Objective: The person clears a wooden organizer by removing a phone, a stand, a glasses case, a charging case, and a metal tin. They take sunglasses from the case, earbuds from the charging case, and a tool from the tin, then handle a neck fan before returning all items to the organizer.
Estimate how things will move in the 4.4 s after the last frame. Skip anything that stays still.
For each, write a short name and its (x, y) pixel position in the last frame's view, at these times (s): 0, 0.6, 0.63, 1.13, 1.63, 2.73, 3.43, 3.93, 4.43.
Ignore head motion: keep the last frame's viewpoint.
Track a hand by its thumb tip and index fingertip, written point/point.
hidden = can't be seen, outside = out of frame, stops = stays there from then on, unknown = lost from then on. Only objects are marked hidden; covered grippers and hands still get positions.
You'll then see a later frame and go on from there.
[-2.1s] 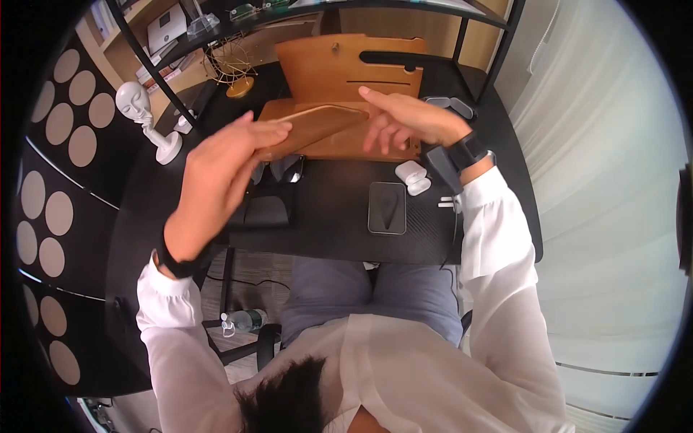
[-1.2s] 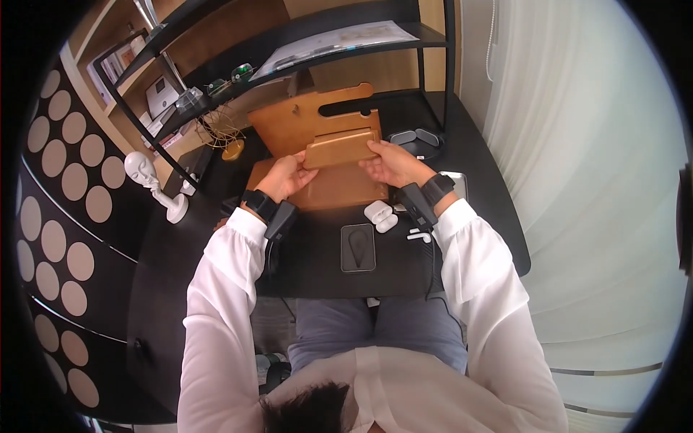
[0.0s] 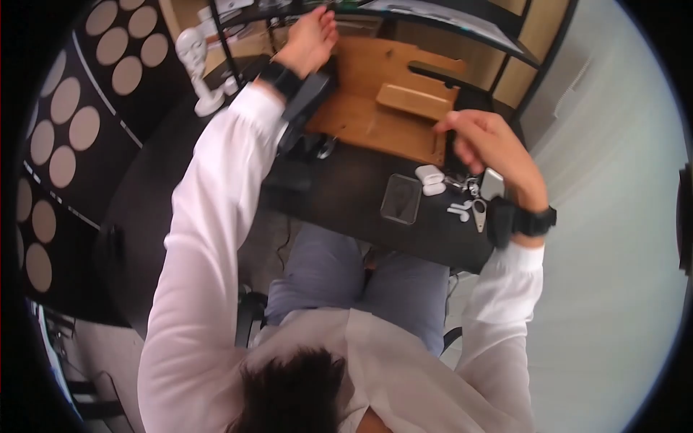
left hand: (316, 11)/(323, 12) (291, 30)/(296, 34) (293, 32)/(297, 36) (302, 32)/(301, 32) (293, 25)/(288, 28) outside unknown
right hand: (454, 126)/(445, 142) (244, 208)/(225, 208) (244, 207)/(225, 208) (237, 225)/(218, 231) (207, 274)/(195, 263) (229, 279)/(197, 266) unknown

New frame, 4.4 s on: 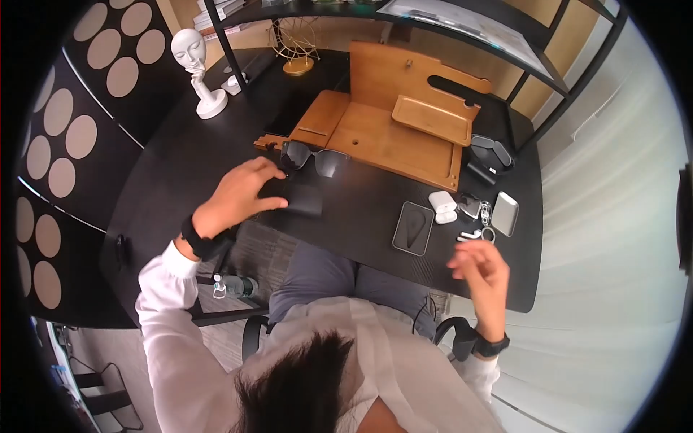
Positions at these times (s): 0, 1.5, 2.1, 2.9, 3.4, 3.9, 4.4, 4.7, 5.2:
black glasses case: (288, 198) (342, 166) (319, 136) (257, 108) (324, 68) (319, 69) (323, 72) (317, 77) (314, 79)
dark sunglasses: (315, 159) (315, 159) (309, 148) (300, 133) (332, 94) (341, 52) hidden hidden hidden
left hand: (284, 203)/(281, 174) (328, 198)/(323, 149) (301, 115)/(312, 114) (260, 105)/(249, 89) (327, 78)/(300, 41) (320, 65)/(295, 56) (335, 85)/(315, 60) (321, 84)/(313, 71) (298, 87)/(310, 80)
right hand: (460, 257)/(457, 250) (339, 193)/(348, 180) (323, 141)/(315, 122) (320, 146)/(327, 138) (346, 67)/(337, 69) (332, 84)/(350, 83) (339, 98)/(341, 81) (342, 106)/(336, 76) (328, 120)/(327, 74)

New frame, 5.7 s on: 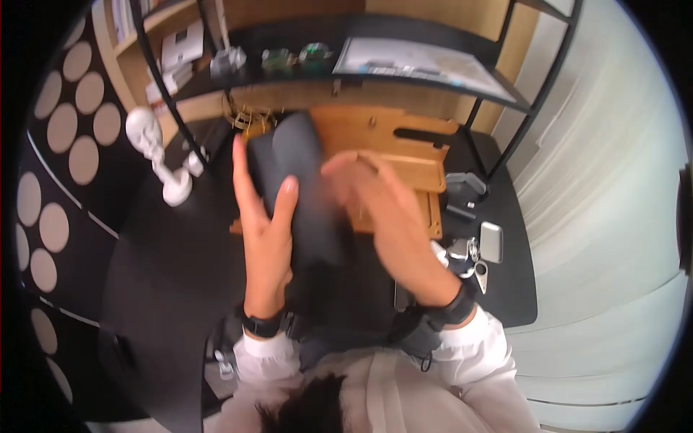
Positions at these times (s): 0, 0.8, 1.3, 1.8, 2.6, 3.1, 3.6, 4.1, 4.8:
black glasses case: (300, 195) (340, 174) (366, 189) (415, 209) (405, 171) stops
car key with keychain: (462, 250) (462, 250) (462, 250) (462, 250) (462, 250) (462, 250) (466, 249) (463, 230) (446, 213)
left hand: (292, 178)/(252, 141) (360, 220)/(323, 145) (372, 232)/(321, 146) (372, 210)/(360, 172) (383, 193)/(369, 164) (415, 294)/(422, 253) (453, 266)/(462, 236) (458, 244)/(461, 214) (452, 231)/(451, 206)
right hand: (356, 173)/(326, 174) (344, 207)/(334, 199) (351, 208)/(365, 174) (446, 190)/(447, 180) (455, 198)/(465, 184) (485, 248)/(483, 241) (478, 260)/(481, 235) (473, 243)/(481, 229) (456, 230)/(460, 209)

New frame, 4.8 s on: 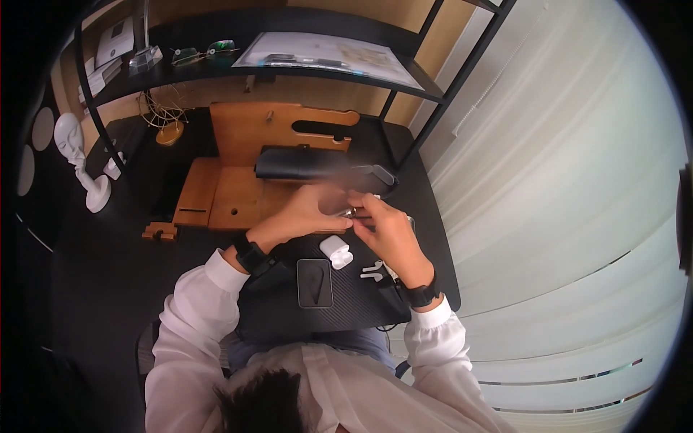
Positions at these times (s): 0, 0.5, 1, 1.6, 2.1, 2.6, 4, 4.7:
car key with keychain: (342, 206) (278, 203) (279, 189) stops
white earbud charging case: (336, 251) (336, 251) (336, 251) (336, 251) (342, 232) (337, 225) (319, 202) (322, 205)
white earbud: (372, 266) (372, 266) (372, 266) (372, 264) (364, 233) (350, 219) hidden hidden
white earbud: (372, 276) (372, 276) (372, 276) (372, 276) (372, 276) (372, 276) (333, 207) hidden
left hand: (350, 225)/(350, 199) (286, 222)/(284, 190) (277, 199)/(256, 182) (313, 246)/(329, 229) (333, 245)/(347, 222) (331, 234)/(339, 208) (322, 215)/(318, 192) (325, 222)/(321, 195)
right hand: (354, 222)/(356, 201) (347, 239)/(344, 221) (358, 243)/(357, 228) (381, 268)/(375, 257) (374, 243)/(371, 230) (339, 225)/(344, 205) (334, 210)/(336, 201) (355, 196)/(354, 191)

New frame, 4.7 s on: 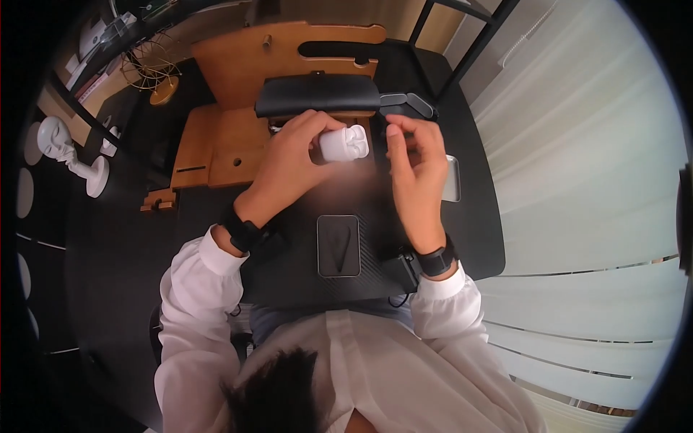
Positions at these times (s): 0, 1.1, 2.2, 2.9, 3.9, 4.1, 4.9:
white earbud charging case: (343, 144) (291, 150) (283, 152) stops
metal tin with foam insert: (338, 246) (338, 246) (338, 246) (363, 156) (361, 144) (363, 148) (352, 160)
silver teardrop ring tool: (437, 224) (437, 224) (424, 208) (364, 162) (356, 143) (356, 146) (348, 157)
left hand: (348, 165)/(341, 132) (284, 166)/(286, 140) (342, 241)/(341, 217) (341, 144)/(349, 133) (341, 136)/(341, 119) (345, 142)/(343, 122) (346, 145)/(341, 137)
right hand: (387, 131)/(386, 124) (381, 138)/(364, 163) (418, 215)/(432, 195) (361, 169)/(368, 144) (363, 152)/(365, 136) (364, 153)/(369, 145) (353, 163)/(363, 155)

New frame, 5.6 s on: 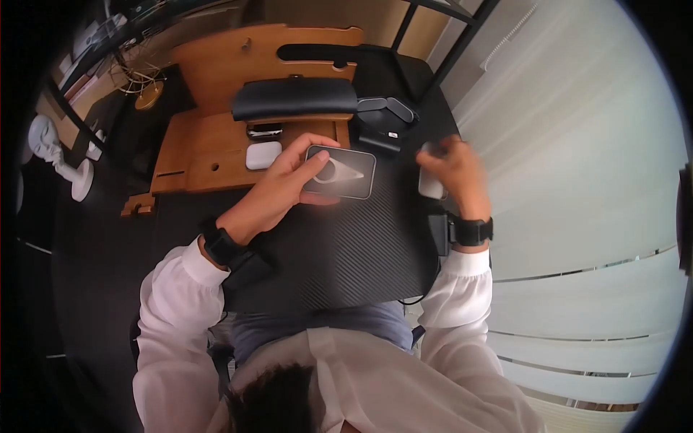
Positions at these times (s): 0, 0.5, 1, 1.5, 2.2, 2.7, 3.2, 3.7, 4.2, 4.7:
metal tin with foam insert: (339, 173) (333, 161) (340, 163) (348, 164) (315, 148) (314, 141) stops
silver tin lid: (432, 173) (332, 154) (339, 161) (347, 158) (315, 144) (314, 138) stops
left hand: (323, 148)/(338, 148) (308, 132)/(332, 133) (327, 157)/(334, 139) (334, 166)/(325, 153) (310, 158)/(310, 135) (317, 161)/(331, 154) (333, 191)/(346, 190) (130, 174)/(126, 177) (166, 195)/(165, 177) (154, 193)/(156, 180)
right hand: (419, 152)/(448, 143) (350, 181)/(359, 144) (355, 156)/(356, 141) (371, 144)/(359, 144) (341, 175)/(337, 154) (373, 150)/(377, 126) (368, 154)/(376, 129) stops

